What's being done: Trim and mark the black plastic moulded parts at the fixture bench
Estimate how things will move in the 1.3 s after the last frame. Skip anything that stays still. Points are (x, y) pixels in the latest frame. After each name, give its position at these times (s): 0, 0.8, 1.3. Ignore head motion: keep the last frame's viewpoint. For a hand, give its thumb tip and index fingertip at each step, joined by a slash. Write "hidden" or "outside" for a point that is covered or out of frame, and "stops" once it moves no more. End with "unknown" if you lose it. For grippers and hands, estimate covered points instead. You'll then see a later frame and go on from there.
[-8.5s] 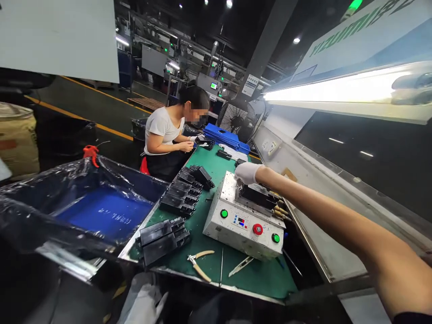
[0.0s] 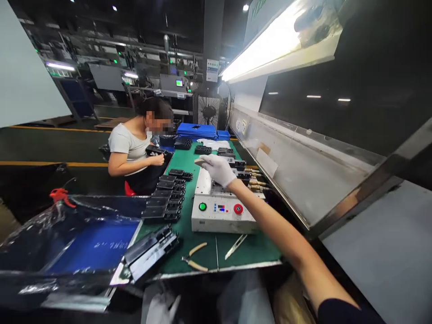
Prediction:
slim metal trimming knife: (236, 246) (233, 250) (232, 258)
left hand: (179, 298)/(177, 300) (166, 259)/(159, 243) (163, 261)/(162, 247)
right hand: (205, 170)/(201, 165) (244, 247)/(239, 242) (236, 252)/(234, 249)

